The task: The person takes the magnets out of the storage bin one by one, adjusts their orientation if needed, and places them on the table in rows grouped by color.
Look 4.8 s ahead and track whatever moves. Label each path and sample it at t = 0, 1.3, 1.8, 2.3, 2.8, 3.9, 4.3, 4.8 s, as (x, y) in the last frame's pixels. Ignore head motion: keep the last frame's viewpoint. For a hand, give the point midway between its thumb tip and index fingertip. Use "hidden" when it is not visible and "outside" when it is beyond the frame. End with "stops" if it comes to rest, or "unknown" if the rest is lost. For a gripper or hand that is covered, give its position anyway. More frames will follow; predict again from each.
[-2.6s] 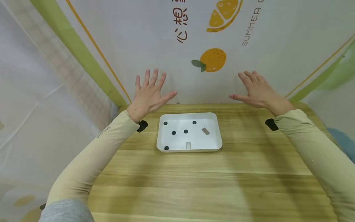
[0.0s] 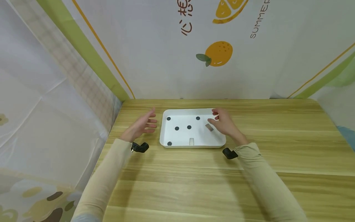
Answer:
left hand: (152, 113) (161, 127) stops
right hand: (208, 115) (207, 127) (208, 127) (207, 127) (208, 128) (205, 130) (206, 127) (207, 123)

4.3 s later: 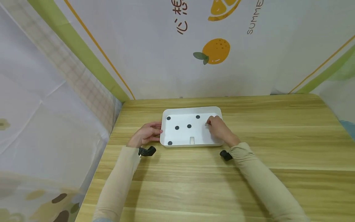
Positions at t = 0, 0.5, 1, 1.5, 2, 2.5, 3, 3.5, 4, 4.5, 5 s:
silver rectangular magnet: (208, 125) (209, 122) (212, 120) (215, 116) (221, 114) (229, 112) (235, 114) (238, 117) (237, 119) (234, 118) (235, 118)
right hand: (206, 125) (206, 122) (207, 120) (211, 118) (216, 115) (223, 113) (230, 115) (233, 118) stops

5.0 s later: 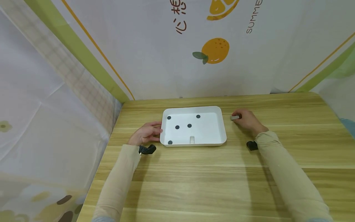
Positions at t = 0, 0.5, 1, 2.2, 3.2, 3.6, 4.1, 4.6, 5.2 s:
right hand: (231, 118) (229, 117) (230, 117) (229, 116) (209, 109) (195, 126) (189, 139) (190, 141) (191, 141)

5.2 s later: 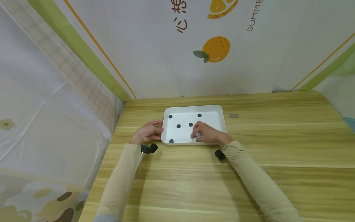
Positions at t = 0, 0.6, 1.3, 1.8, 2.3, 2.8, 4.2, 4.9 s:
silver rectangular magnet: (194, 139) (195, 139) (195, 139) (196, 139) (197, 139) (196, 138) (198, 127) (208, 121)
right hand: (192, 140) (194, 140) (196, 140) (196, 140) (195, 141) (194, 140) (195, 128) (204, 122)

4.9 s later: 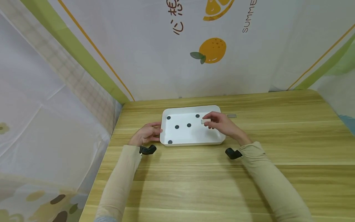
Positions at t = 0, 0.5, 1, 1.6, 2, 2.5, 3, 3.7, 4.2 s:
silver rectangular magnet: (206, 121) (213, 119) (223, 115) (236, 112) (245, 111) (252, 115) stops
right hand: (201, 122) (208, 120) (217, 116) (231, 113) (240, 112) (247, 115) stops

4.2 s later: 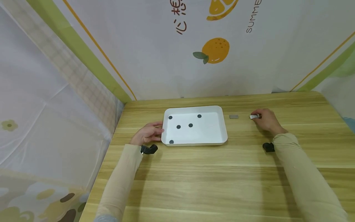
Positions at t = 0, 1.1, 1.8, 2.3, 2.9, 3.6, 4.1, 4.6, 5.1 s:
right hand: (250, 117) (251, 116) (244, 109) (216, 109) (190, 123) (188, 125) stops

